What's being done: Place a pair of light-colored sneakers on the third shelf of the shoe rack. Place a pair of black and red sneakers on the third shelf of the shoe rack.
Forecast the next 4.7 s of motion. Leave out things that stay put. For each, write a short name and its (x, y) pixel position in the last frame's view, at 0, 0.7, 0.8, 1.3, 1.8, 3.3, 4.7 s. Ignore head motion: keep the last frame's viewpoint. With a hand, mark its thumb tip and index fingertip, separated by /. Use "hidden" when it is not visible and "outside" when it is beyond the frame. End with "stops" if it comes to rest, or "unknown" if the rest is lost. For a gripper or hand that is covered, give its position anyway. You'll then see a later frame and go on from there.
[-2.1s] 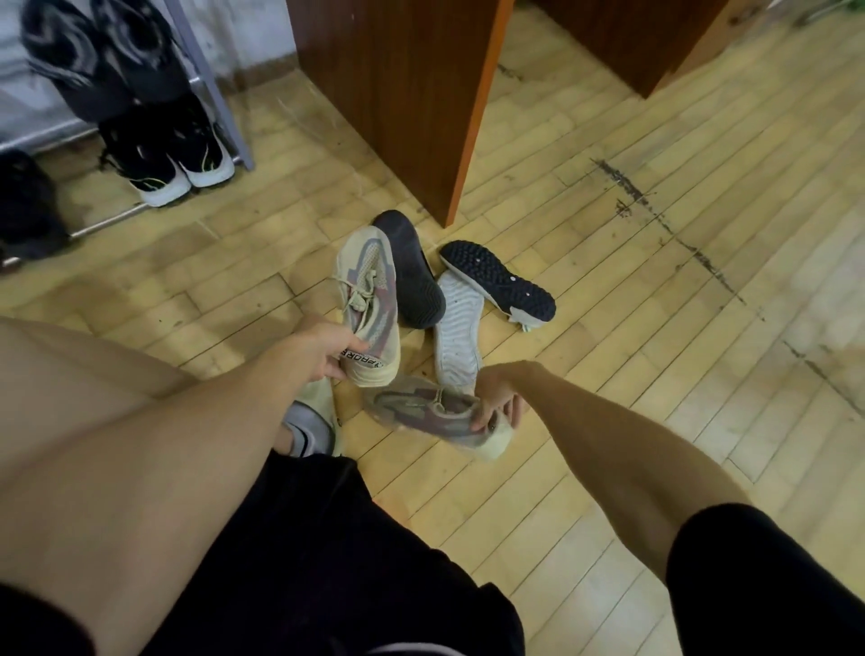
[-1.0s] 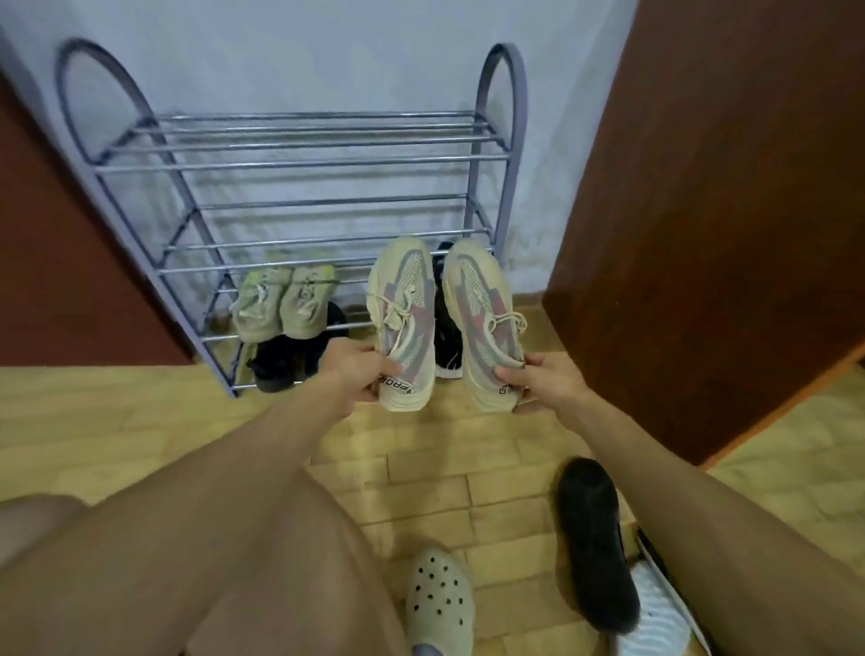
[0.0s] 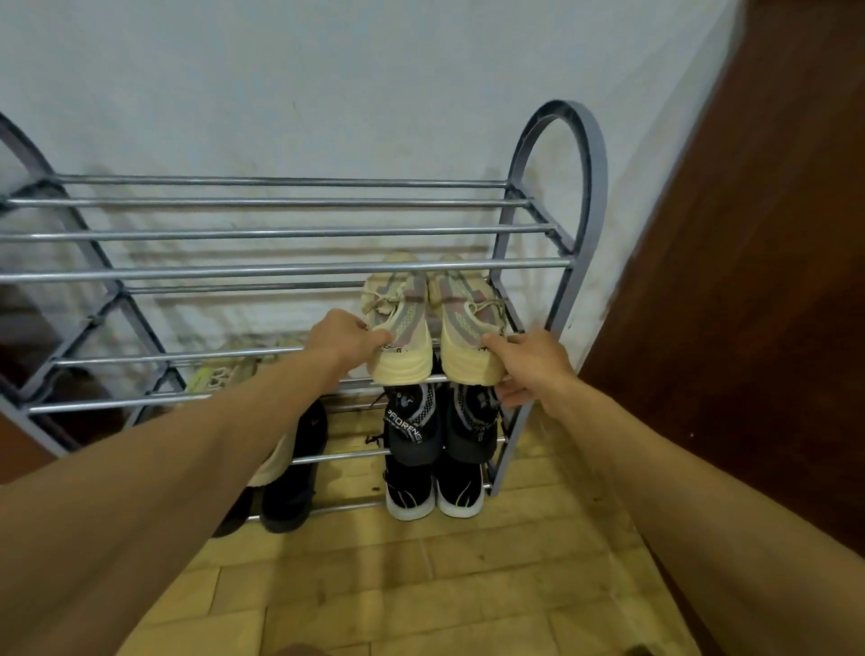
left hand: (396, 331)/(377, 352) (476, 491)/(463, 459) (539, 603)/(528, 559) outside outside outside unknown
right hand: (482, 334)/(490, 355) (597, 518)/(586, 489) (639, 601)/(623, 564) outside outside outside outside

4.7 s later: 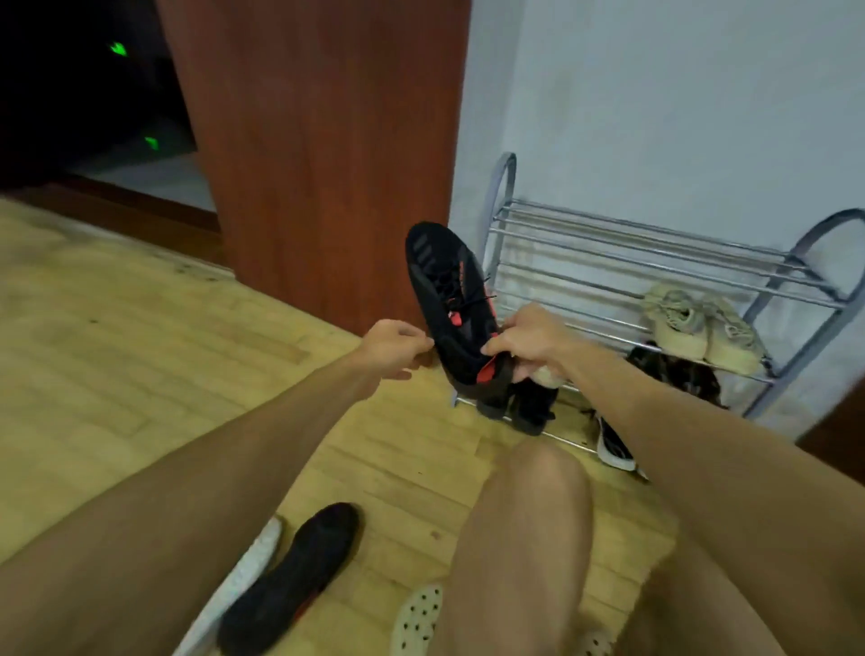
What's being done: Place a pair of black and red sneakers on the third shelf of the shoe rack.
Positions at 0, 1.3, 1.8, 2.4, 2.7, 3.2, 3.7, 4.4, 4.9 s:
black sneaker with red accents: (457, 308) (382, 524) (390, 543) (401, 543) (403, 546) (413, 507) (507, 367) (587, 307) (579, 307)
black sneaker with red accents: (291, 579) (302, 574) (309, 555) (324, 609) (338, 622) (283, 563) (408, 373) (541, 273) (541, 281)
left hand: (433, 339)/(433, 344) (270, 623)/(255, 586) (271, 618)/(267, 577) outside outside (270, 617)/(259, 617) (401, 401)/(387, 408) (524, 296)/(512, 299) (529, 287)/(511, 300)
right hand: (478, 355)/(490, 355) (390, 534)/(400, 532) (391, 551)/(405, 544) (404, 553)/(417, 549) (412, 575)/(425, 550) (421, 522)/(429, 500) (536, 397)/(545, 402) (595, 315)/(597, 317) (584, 312)/(588, 321)

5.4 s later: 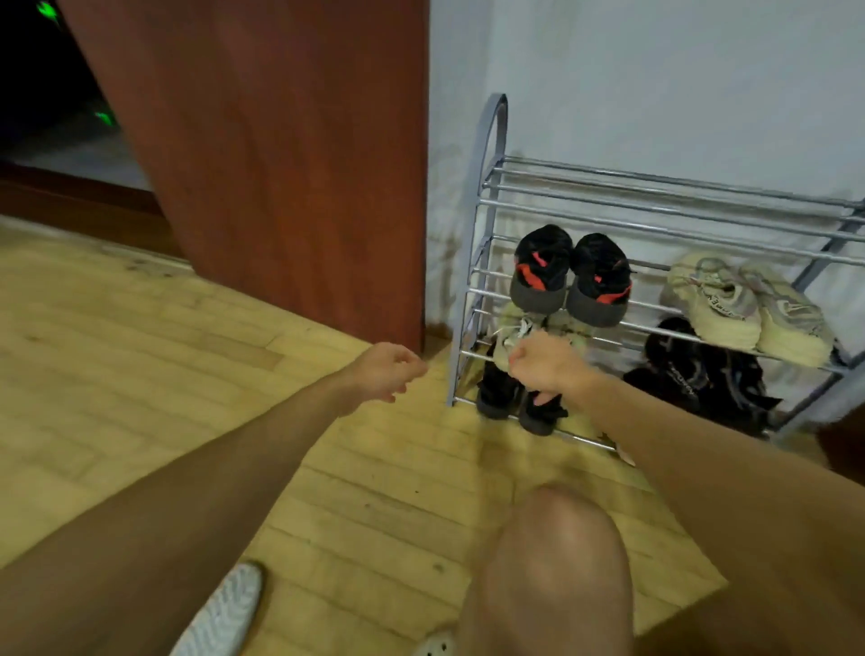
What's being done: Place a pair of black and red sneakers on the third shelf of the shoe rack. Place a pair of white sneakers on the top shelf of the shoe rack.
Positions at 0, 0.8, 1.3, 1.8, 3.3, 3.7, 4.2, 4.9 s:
white sneaker with ribbed white sole: (219, 617) outside (247, 646) outside (627, 330) outside outside outside
left hand: (426, 366)/(424, 374) outside outside outside (615, 433)/(605, 403) outside outside outside
right hand: (517, 364)/(514, 380) (316, 652)/(317, 642) (309, 645)/(309, 637) (341, 645)/outside (660, 419)/(636, 400) outside outside outside

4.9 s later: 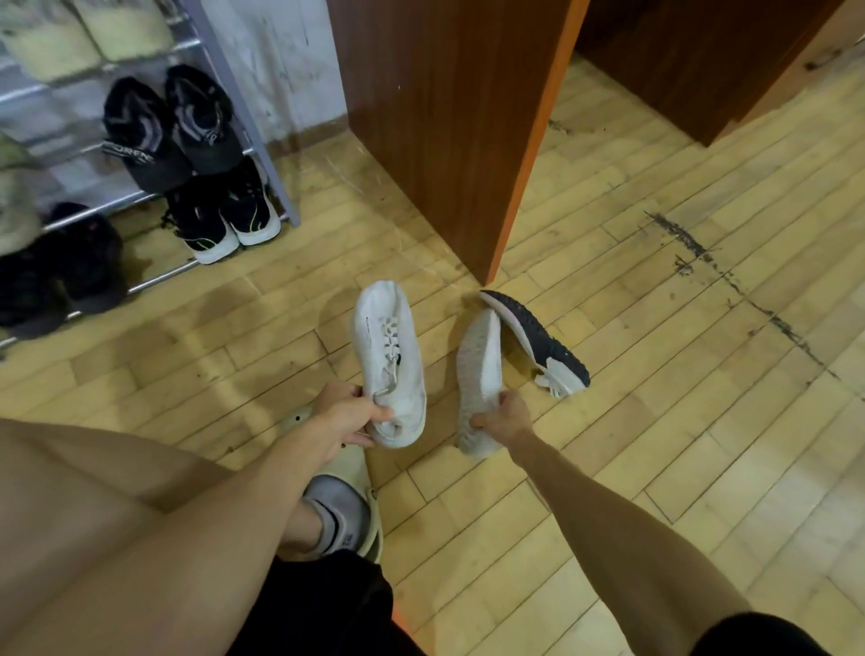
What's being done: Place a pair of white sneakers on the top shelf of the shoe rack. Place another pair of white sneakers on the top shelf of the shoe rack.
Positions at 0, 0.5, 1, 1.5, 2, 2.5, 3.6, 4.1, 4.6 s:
white sneaker with ribbed white sole: (389, 363) (359, 365) (360, 373) (349, 359) (212, 228) outside outside outside outside
white sneaker with ribbed white sole: (478, 381) (439, 392) (443, 393) (433, 395) (310, 243) outside outside outside outside
left hand: (394, 416)/(387, 404) (375, 412)/(361, 403) (369, 421)/(359, 412) (360, 410)/(350, 394) (211, 291)/(209, 281) outside outside (164, 31)/(166, 32) (446, 312)/(443, 307)
right hand: (467, 422)/(492, 404) (464, 415)/(450, 414) (450, 436)/(485, 398) (463, 432)/(469, 417) (336, 294)/(343, 275) outside outside (227, 58)/(234, 69) (509, 325)/(518, 322)

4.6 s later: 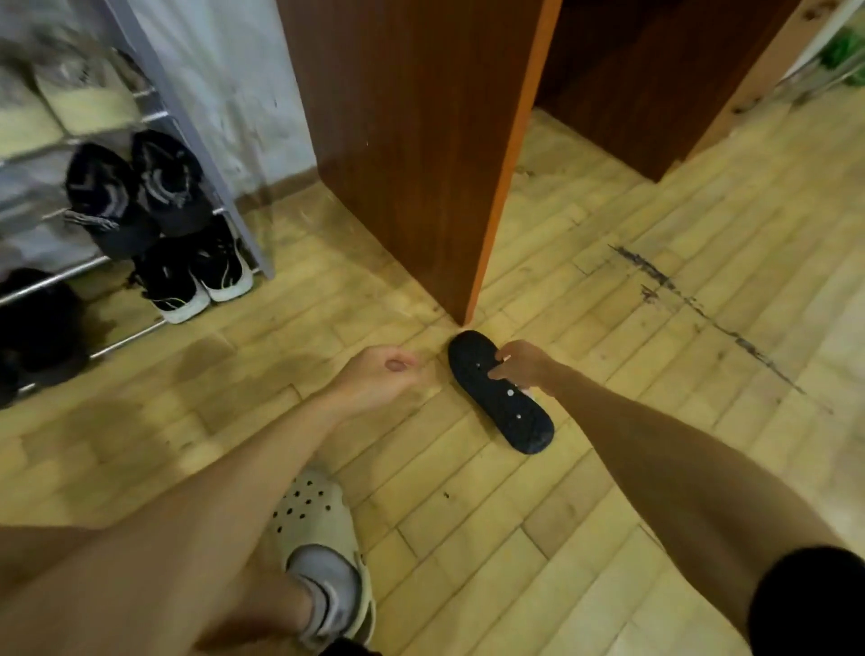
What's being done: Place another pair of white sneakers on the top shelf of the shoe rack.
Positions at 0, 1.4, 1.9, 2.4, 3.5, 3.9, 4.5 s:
white knit sneaker with green heel tab and black sole: (500, 391) (422, 423) (294, 326) outside outside outside outside
left hand: (427, 366)/(423, 360) (352, 443)/(360, 440) (296, 370)/(283, 377) outside outside outside outside
right hand: (490, 370)/(498, 365) (430, 470)/(454, 462) (329, 379)/(350, 358) outside outside outside outside

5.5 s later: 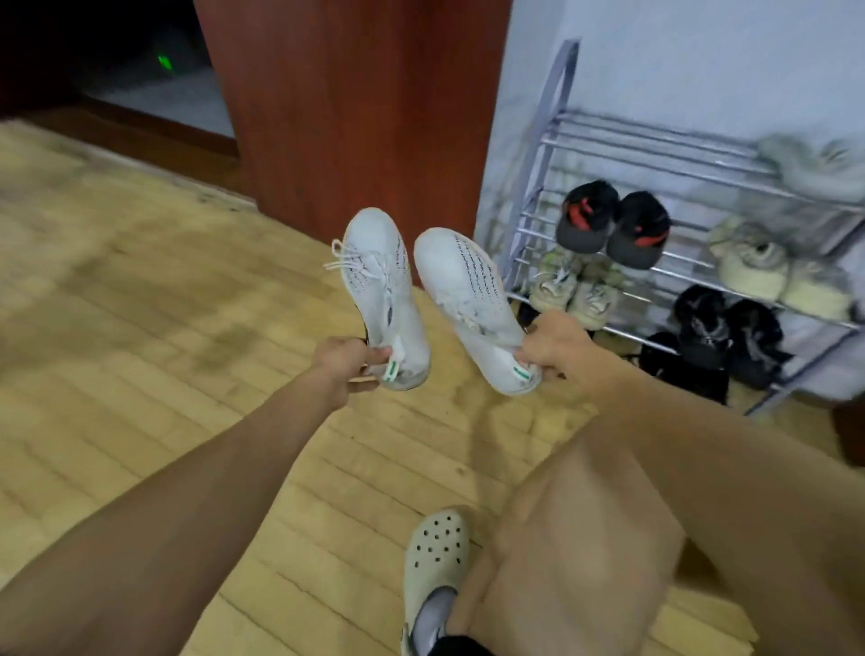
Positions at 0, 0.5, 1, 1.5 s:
white knit sneaker with green heel tab and black sole: (474, 310) (753, 123) (717, 121) (711, 120)
white knit sneaker with green heel tab and black sole: (384, 298) (630, 95) (647, 107) (659, 98)
left hand: (395, 355)/(385, 356) (603, 162)/(586, 156) (623, 118)/(629, 113) (650, 105)/(645, 109)
right hand: (523, 357)/(531, 356) (739, 198)/(739, 198) (718, 137)/(716, 149) (726, 148)/(726, 159)

